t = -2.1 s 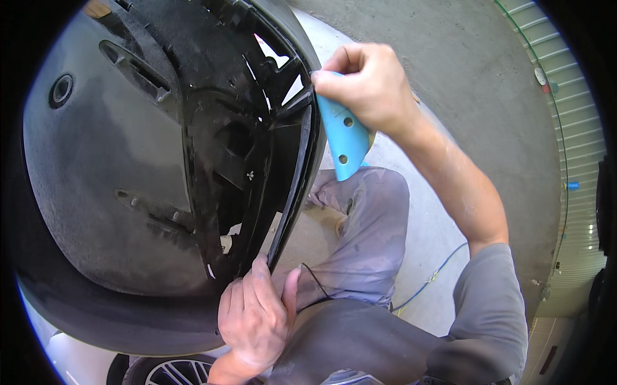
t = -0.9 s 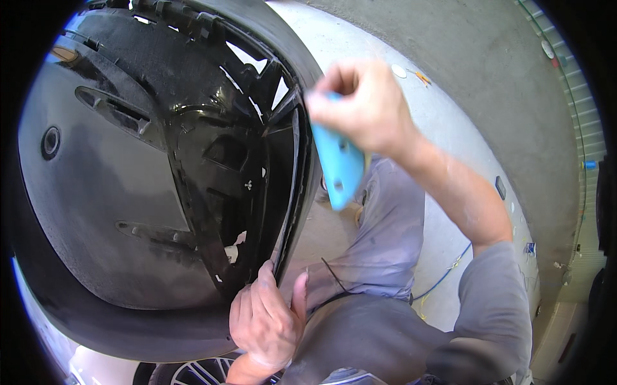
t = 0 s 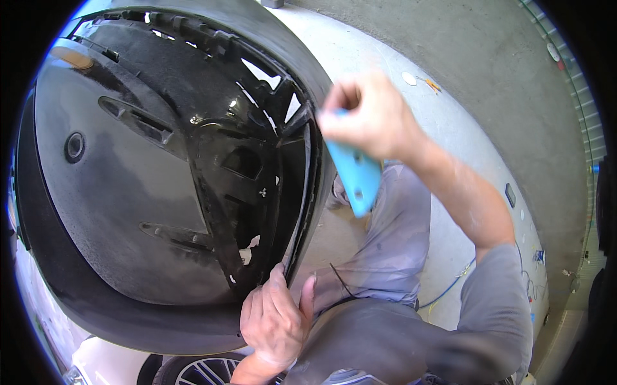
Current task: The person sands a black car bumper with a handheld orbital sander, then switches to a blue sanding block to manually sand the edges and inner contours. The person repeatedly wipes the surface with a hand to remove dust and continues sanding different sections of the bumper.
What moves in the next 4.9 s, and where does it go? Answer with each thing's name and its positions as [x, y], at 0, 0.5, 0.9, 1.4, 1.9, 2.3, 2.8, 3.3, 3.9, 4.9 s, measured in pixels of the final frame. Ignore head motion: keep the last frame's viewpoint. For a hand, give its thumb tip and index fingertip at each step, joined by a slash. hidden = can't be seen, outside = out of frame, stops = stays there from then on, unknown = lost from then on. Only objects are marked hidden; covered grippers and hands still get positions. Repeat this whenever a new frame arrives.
folded blue sanding disc: [354, 167] [348, 135] [350, 182] [338, 274] [315, 310] [320, 273] [320, 278] [313, 295] [314, 290] [348, 157]
left hand: [311, 277]/[276, 265] [310, 277]/[275, 263] [309, 278]/[275, 261] [301, 294]/[281, 262] [266, 315]/[263, 307] stops
right hand: [321, 124]/[327, 119] [317, 106]/[326, 104] [321, 126]/[330, 121] [318, 243]/[326, 240] [304, 265]/[312, 263] [308, 251]/[316, 252] [315, 235]/[325, 236] [310, 242]/[320, 240] [306, 253]/[317, 253] [319, 124]/[326, 116]

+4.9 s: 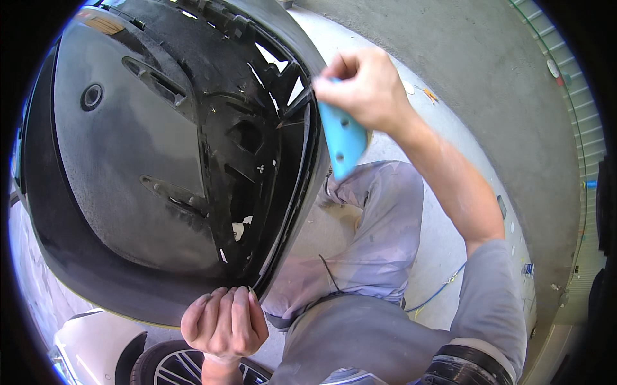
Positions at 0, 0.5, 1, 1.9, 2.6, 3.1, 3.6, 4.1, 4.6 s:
folded blue sanding disc: [342, 133] [341, 86] [302, 36] [330, 51] [303, 22] outside [282, 10] [306, 168] [249, 249]
left hand: [245, 295]/[241, 290] [248, 295]/[243, 291] [248, 293]/[242, 293] [248, 295]/[246, 294] [248, 295]/[245, 296] [246, 295]/[242, 296] [248, 294]/[239, 290] [284, 298]/[226, 275] [236, 291]/[208, 253]
right hand: [316, 96]/[324, 93] [299, 53]/[308, 53] [261, 17]/[269, 12] [267, 20]/[278, 16] outside outside outside [256, 89]/[262, 90] [283, 268]/[242, 226]

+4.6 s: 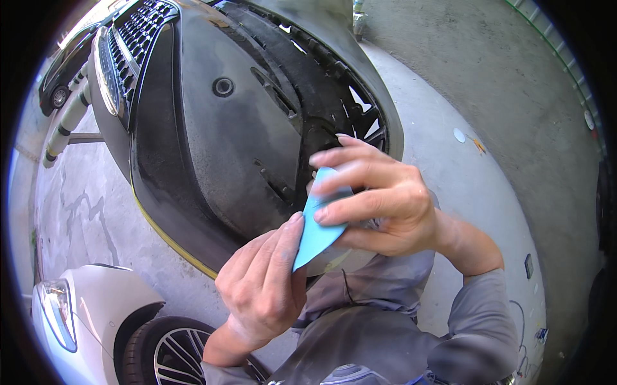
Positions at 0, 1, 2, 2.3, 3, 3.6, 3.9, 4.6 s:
folded blue sanding disc: [322, 218] [396, 87] [363, 62] [365, 62] [374, 75] [368, 69] [363, 66] [374, 74]
left hand: [299, 249]/[295, 215] [165, 84]/[164, 51] [152, 91]/[164, 58] [147, 94]/[164, 65] [145, 94]/[164, 70] [144, 100]/[163, 77] [145, 100]/[161, 75] [147, 95]/[164, 71]
right hand: [339, 234]/[327, 199] [366, 58]/[368, 52] [329, 43]/[334, 36] [337, 45]/[341, 38] [331, 47]/[341, 40] [330, 46]/[336, 38] [327, 45]/[334, 37] [330, 46]/[338, 41]

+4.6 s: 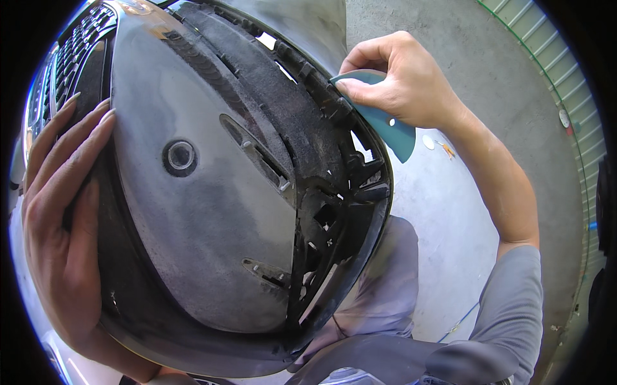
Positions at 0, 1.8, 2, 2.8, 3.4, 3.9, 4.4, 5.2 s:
folded blue sanding disc: [386, 117] [387, 116] [370, 92] [388, 120] [414, 108] [398, 108] [421, 123] [405, 119]
left hand: [82, 175]/[100, 125] [67, 188]/[87, 138] [68, 188]/[88, 137] [67, 200]/[88, 147] [71, 188]/[98, 135] [71, 185]/[92, 134] [70, 186]/[89, 137] [73, 184]/[97, 136]
right hand: [334, 77]/[337, 67] [334, 79]/[341, 73] [324, 69]/[333, 64] [335, 82]/[339, 69] [367, 65]/[365, 63] [323, 73]/[344, 68] [378, 98]/[377, 79] [358, 84]/[342, 75]

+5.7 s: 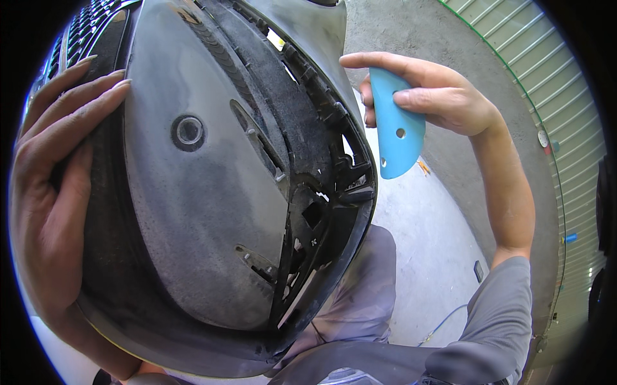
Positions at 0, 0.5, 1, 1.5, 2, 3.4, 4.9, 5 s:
folded blue sanding disc: [397, 125] [386, 105] [359, 105] [369, 113] [360, 98] [368, 131] [343, 89] [356, 113]
left hand: [73, 145]/[106, 100] [73, 147]/[114, 98] [71, 150]/[103, 104] [74, 151]/[106, 102] [72, 163]/[97, 111] [80, 194]/[94, 123] [86, 185]/[100, 116] [90, 186]/[101, 116]
right hand: [400, 103]/[346, 65] [352, 89]/[345, 84] [324, 69]/[332, 61] [331, 79]/[334, 70] [333, 77]/[332, 64] [328, 91]/[334, 83] [315, 58]/[318, 58] [318, 75]/[325, 68]

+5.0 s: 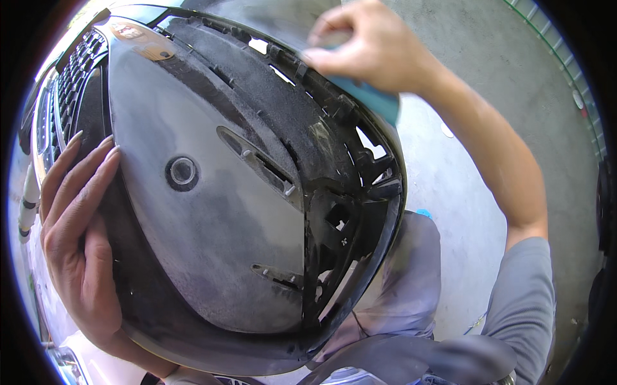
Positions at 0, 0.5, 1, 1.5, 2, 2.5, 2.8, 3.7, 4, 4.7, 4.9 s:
folded blue sanding disc: [366, 92] [373, 89] [383, 105] [379, 92] [420, 163] [372, 86] [337, 54] [341, 56] [384, 91] [367, 78] [370, 79]
right hand: [310, 60]/[322, 50] [318, 64]/[330, 54] [330, 75]/[342, 65] [322, 67]/[334, 55] [391, 133]/[394, 129] [318, 62]/[325, 52] [297, 37]/[308, 32] [294, 38]/[306, 34] [333, 69]/[345, 64] [322, 58]/[335, 51] [313, 60]/[326, 52]

